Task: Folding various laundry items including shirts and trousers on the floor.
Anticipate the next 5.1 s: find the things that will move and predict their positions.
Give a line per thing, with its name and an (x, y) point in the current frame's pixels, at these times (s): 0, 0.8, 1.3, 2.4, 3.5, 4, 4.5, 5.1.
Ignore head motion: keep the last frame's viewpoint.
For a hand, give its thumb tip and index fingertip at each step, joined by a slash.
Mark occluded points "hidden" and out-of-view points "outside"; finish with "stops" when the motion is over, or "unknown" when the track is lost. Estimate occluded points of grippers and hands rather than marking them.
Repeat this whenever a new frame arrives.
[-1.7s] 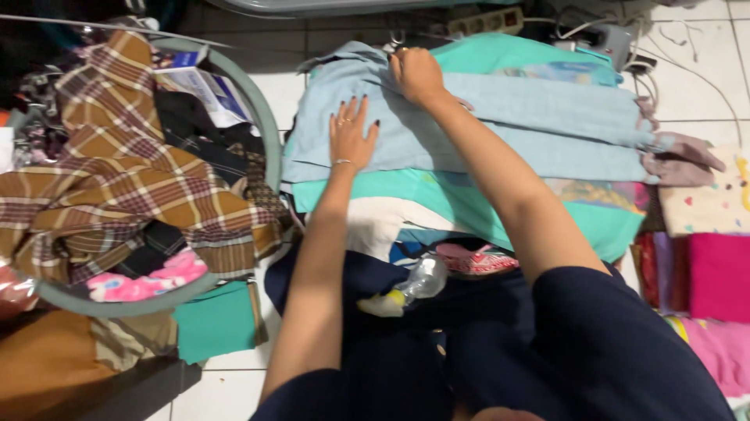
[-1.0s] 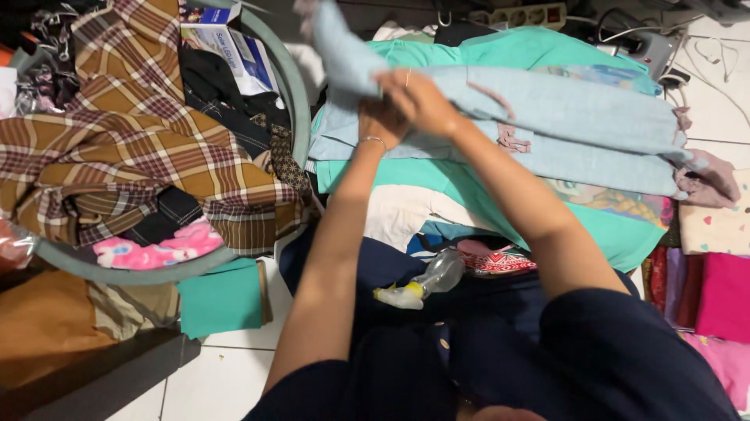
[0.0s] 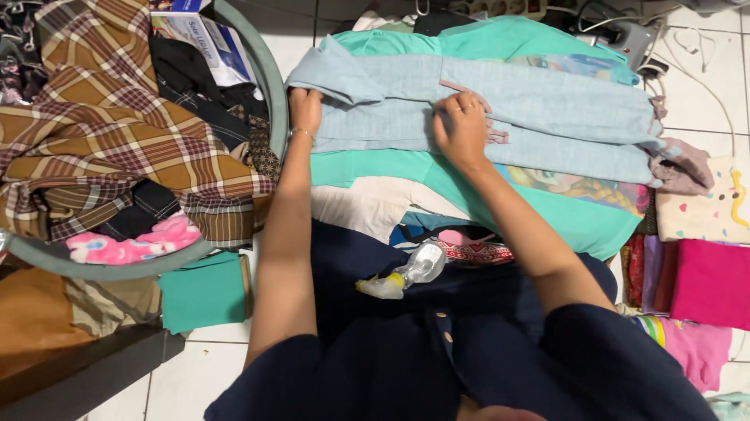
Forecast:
light blue garment with mauve trim: (498, 115) (495, 118) (500, 114) (503, 111) (495, 109) (498, 112) (491, 105) (486, 99)
left hand: (317, 87)/(318, 81) (359, 124)/(352, 141) (334, 74)/(328, 70) (348, 62)/(352, 57) (348, 82)/(341, 81) (386, 135)/(396, 118) (346, 130)/(352, 130) (375, 92)/(360, 78)
right hand: (437, 116)/(439, 105) (406, 127)/(402, 106) (404, 134)/(403, 111) (362, 75)/(356, 37) (493, 90)/(494, 95) (513, 126)/(537, 113) (461, 134)/(468, 106) (414, 114)/(419, 84)

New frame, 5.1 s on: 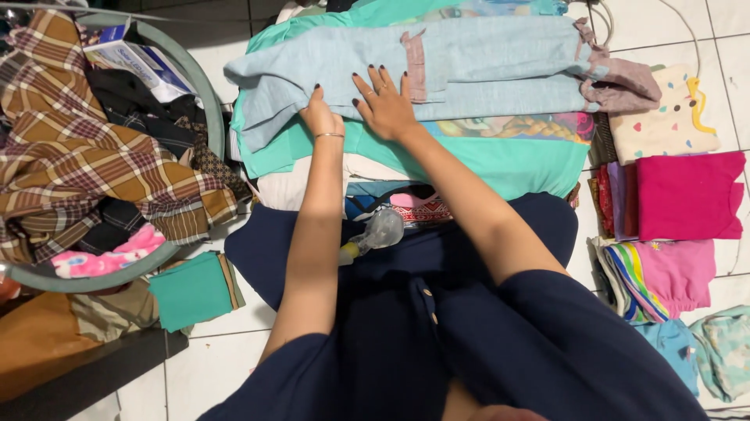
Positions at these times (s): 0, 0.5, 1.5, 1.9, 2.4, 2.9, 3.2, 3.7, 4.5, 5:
light blue garment with mauve trim: (428, 72) (368, 78) (427, 83) (440, 76) (442, 76) (429, 80) (429, 67) (474, 76) (468, 85) (481, 95)
left hand: (320, 87)/(304, 76) (223, 96)/(203, 79) (387, 114)/(409, 77) (436, 112)/(462, 77) (439, 110)/(452, 76) (466, 167)/(479, 150) (469, 129)/(471, 95) (445, 102)/(436, 84) (427, 146)/(424, 137) (456, 102)/(443, 72)
right hand: (356, 102)/(356, 72) (404, 85)/(409, 56) (471, 79)/(475, 37) (518, 76)/(514, 30) (518, 71)/(518, 24) (495, 46)/(493, 31) (488, 12)/(489, 16) (580, 61)/(584, 39) (539, 72)/(563, 53) (491, 111)/(505, 85)

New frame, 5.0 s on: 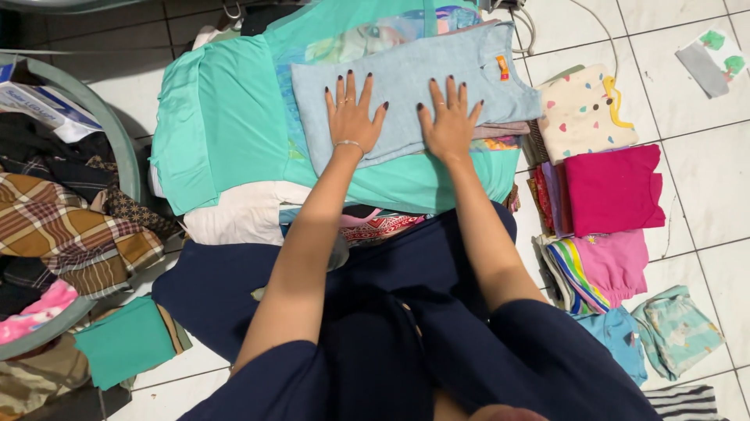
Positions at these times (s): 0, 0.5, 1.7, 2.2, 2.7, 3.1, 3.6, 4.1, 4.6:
light blue garment with mauve trim: (410, 96) (431, 106) (453, 11) (444, 72) (437, 121) (393, 150) (406, 127) (430, 130) (428, 114)
left hand: (387, 104)/(371, 75) (424, 72)/(408, 47) (372, 2)/outside unknown
right hand: (421, 111)/(432, 85) (487, 147)/(485, 146) (498, 7)/outside unknown

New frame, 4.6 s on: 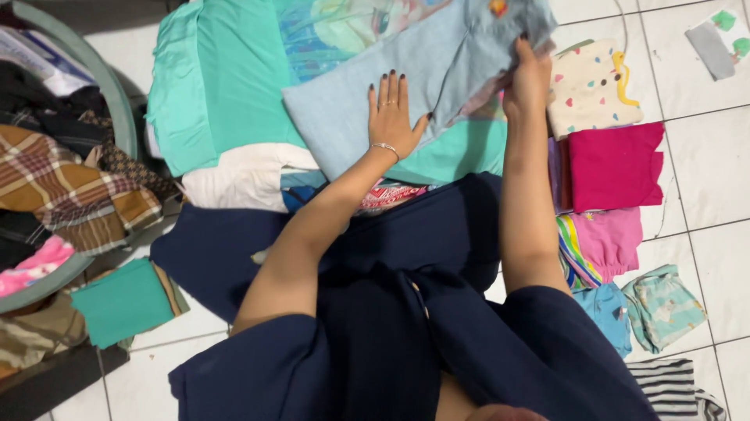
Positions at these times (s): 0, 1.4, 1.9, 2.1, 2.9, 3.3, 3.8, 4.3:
light blue garment with mauve trim: (416, 82) (336, 106) (293, 166) (220, 225) (121, 404) (115, 402) (133, 416) (133, 416)
left hand: (424, 112)/(396, 74) (327, 127)/(311, 123) (246, 184)/(232, 127) (115, 253)/(151, 209) outside (122, 416)/outside (130, 353)/(83, 363) (236, 250)/(235, 236)
right hand: (517, 45)/(513, 38) (370, 94)/(380, 54) (332, 151)/(309, 104) (254, 189)/(228, 164) (120, 373)/(96, 346) (137, 363)/(110, 348) (92, 381)/(52, 383) (289, 261)/(266, 246)

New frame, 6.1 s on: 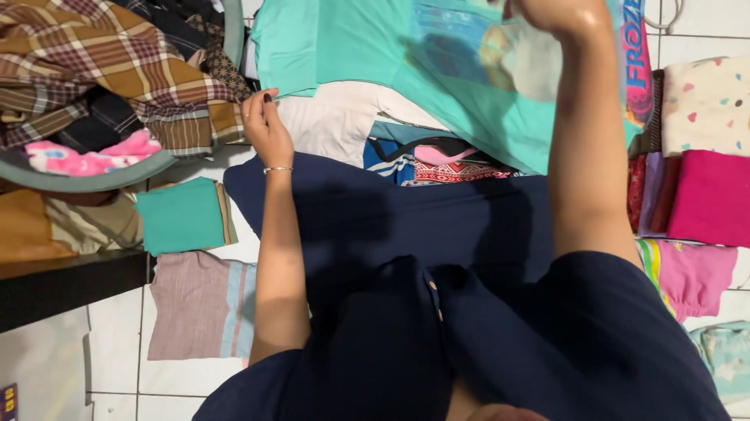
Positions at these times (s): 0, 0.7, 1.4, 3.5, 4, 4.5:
clear spray bottle with yellow nozzle: hidden (530, 151) (400, 191) stops
turquoise Frozen dress: (451, 53) (451, 53) (455, 52) (457, 36) (473, 51) (474, 33)
left hand: (266, 99)/(274, 93) (291, 86)/(285, 73) (292, 74)/(265, 63) outside unknown

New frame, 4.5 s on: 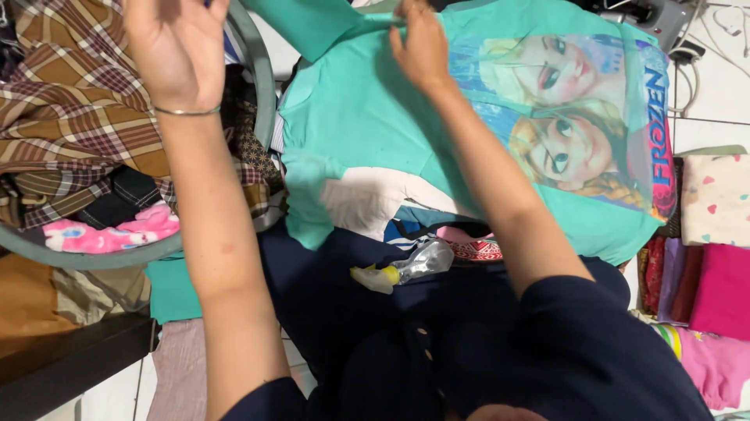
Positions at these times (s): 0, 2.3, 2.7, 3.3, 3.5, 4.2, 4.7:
turquoise Frozen dress: (480, 111) (491, 113) (523, 103) (475, 108) (474, 107) (472, 123) (471, 129)
left hand: outside (183, 37)/(192, 7) (146, 54)/(165, 31) (328, 68)/(318, 67) (329, 46)/(326, 57) (282, 27)/(287, 31) (314, 36)/(322, 42)
right hand: (390, 36)/(392, 24) (559, 78)/(569, 58) unknown

